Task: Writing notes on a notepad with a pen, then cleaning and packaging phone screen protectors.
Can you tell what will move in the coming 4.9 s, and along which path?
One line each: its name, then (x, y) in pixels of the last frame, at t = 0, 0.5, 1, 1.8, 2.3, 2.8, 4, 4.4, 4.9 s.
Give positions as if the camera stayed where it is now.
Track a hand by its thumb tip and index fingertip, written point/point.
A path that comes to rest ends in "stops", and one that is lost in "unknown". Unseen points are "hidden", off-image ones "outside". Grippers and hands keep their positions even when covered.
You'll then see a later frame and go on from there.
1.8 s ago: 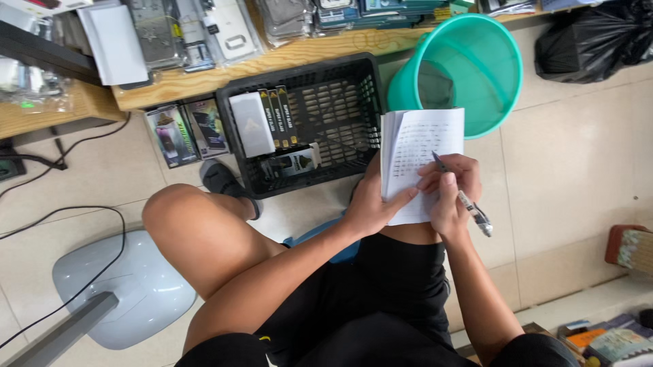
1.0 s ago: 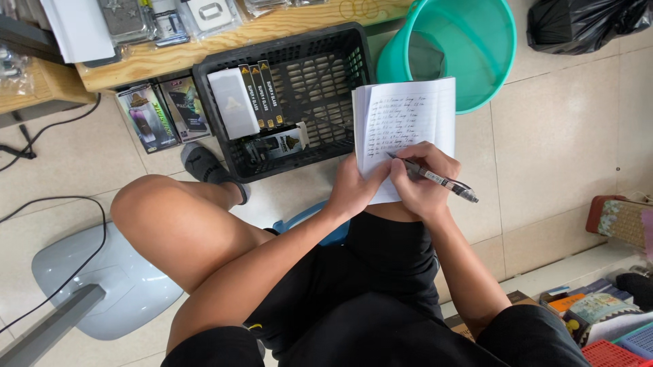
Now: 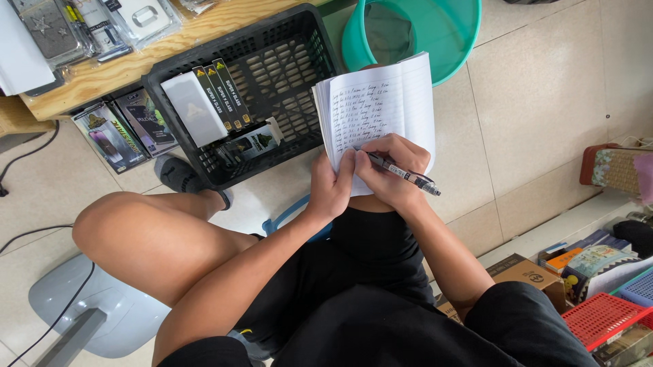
right hand: (360, 150)/(366, 154) (357, 150)/(363, 154) (356, 150)/(363, 155) (362, 149)/(367, 155) (365, 148)/(370, 153) (368, 147)/(373, 153) (370, 145)/(374, 151) (371, 146)/(376, 152) (375, 145)/(380, 152)

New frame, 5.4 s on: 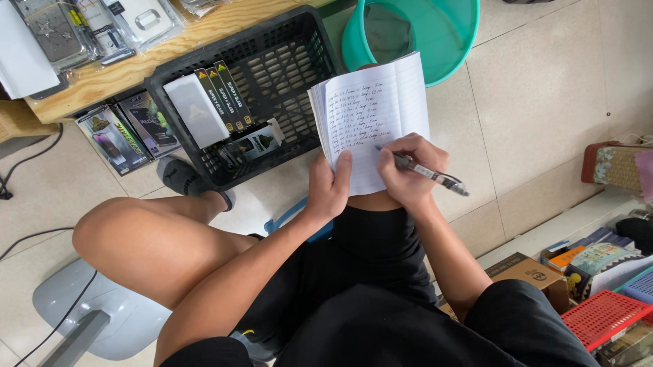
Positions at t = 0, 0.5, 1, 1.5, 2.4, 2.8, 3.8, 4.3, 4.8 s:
black and clear pen: (424, 171) (408, 171) (405, 170) (406, 170) (409, 171) stops
left hand: (351, 146)/(361, 149) (364, 150)/(361, 146) stops
right hand: (386, 146)/(392, 151) (374, 146)/(379, 150) (371, 145)/(375, 149) (372, 144)/(377, 150) (377, 145)/(382, 150) stops

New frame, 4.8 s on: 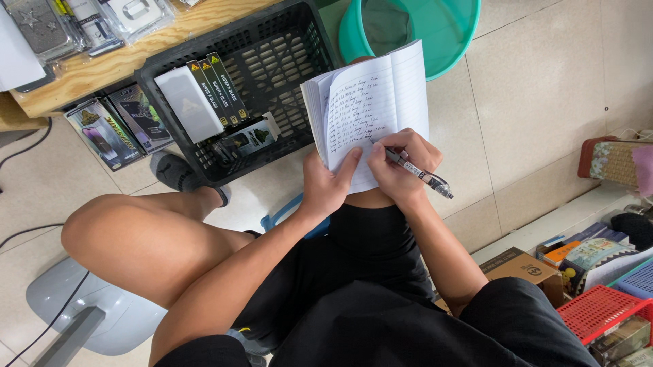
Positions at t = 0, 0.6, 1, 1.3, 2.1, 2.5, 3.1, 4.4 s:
white lined notebook: (367, 112) (368, 112) (366, 116) (371, 120) (290, 49) outside outside outside
black and clear pen: (412, 168) (418, 169) (444, 169) (449, 165) (371, 107) (315, 22) hidden outside
left hand: (361, 149)/(359, 144) (363, 146)/(360, 143) (361, 144)/(357, 143) (362, 147)/(355, 149) (272, 90)/(244, 84) (272, 97)/(232, 81) (259, 54)/(233, 26) (328, 99)/(325, 85)
right hand: (379, 140)/(384, 148) (388, 140)/(392, 147) (421, 135)/(420, 138) (435, 141)/(421, 127) (329, 83)/(337, 83) outside (271, 67)/(283, 67) (257, 3)/(260, 9)

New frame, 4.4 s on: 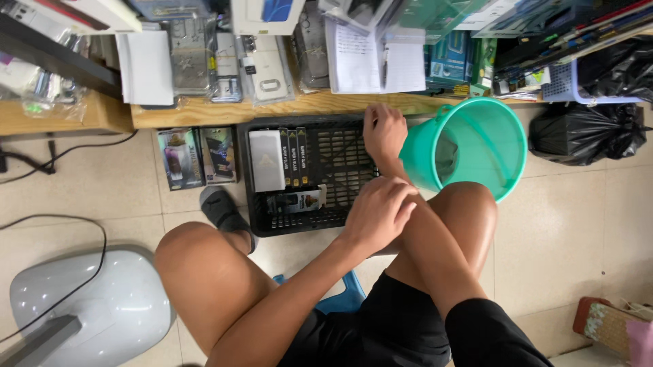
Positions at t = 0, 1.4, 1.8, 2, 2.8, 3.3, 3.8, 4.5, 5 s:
stack of white-sleeved screen protectors: (267, 160) (283, 140) (355, 120) (361, 144) (372, 134) (366, 136) (377, 134) stops
left hand: (415, 206)/(417, 195) (409, 208)/(414, 183) (401, 164)/(331, 122) (402, 154)/(353, 125) (395, 141)/(362, 108) (393, 152)/(356, 113) (396, 149)/(362, 110) (393, 149)/(360, 111) (390, 149)/(357, 111)
right hand: (371, 112)/(371, 116) (295, 165)/(305, 151) (360, 168)/(378, 152) (368, 186)/(381, 166) (387, 169)/(387, 157) (384, 164)/(384, 163) (404, 161)/(402, 153) (407, 159)/(406, 149) (388, 168)/(393, 157)

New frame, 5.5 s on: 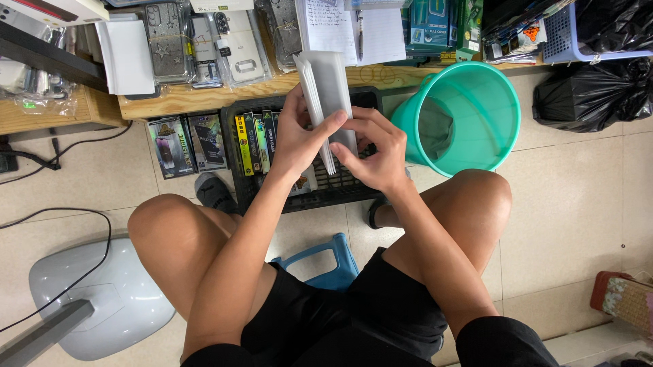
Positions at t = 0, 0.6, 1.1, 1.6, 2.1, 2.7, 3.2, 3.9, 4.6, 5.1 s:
stack of white-sleeved screen protectors: (326, 104) (327, 103) (325, 102) (325, 104) (321, 103) (323, 103) (311, 102) (328, 101) (327, 108) (360, 108)
left hand: (344, 116)/(313, 83) (344, 117)/(312, 83) (344, 116)/(312, 83) (345, 117)/(311, 83) (342, 116)/(307, 82) (341, 115)/(306, 81) (337, 115)/(301, 82) (363, 141)/(315, 75) (346, 133)/(311, 84) (326, 114)/(290, 83)
right hand: (336, 140)/(339, 125) (345, 133)/(343, 122) (330, 143)/(334, 127) (328, 143)/(335, 129) (337, 137)/(334, 125) (347, 133)/(346, 119) (324, 150)/(336, 118) (350, 124)/(319, 120) (372, 119)/(353, 94) (374, 119)/(372, 118)

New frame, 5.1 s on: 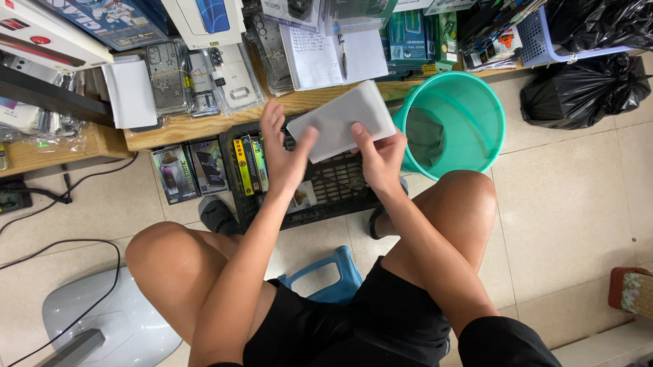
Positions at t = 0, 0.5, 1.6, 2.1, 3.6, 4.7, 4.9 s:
stack of white-sleeved screen protectors: (342, 121) (338, 156) (381, 119) (376, 122) (342, 176) (364, 185) (360, 180)
anti-static screen protector box: (301, 198) (301, 198) (277, 205) (278, 201) (276, 170) (318, 169) (314, 163)
left hand: (310, 128)/(276, 104) (307, 124)/(324, 144) (317, 195)/(316, 189) (308, 199)/(311, 191) (264, 157)/(261, 150) (312, 212)/(313, 124) (318, 204)/(318, 122)
right hand: (356, 130)/(355, 130) (318, 192)/(336, 119) (390, 115)/(388, 126) (382, 129)/(385, 145) (342, 164)/(337, 152) (370, 167)/(354, 156) (368, 164)/(353, 154)

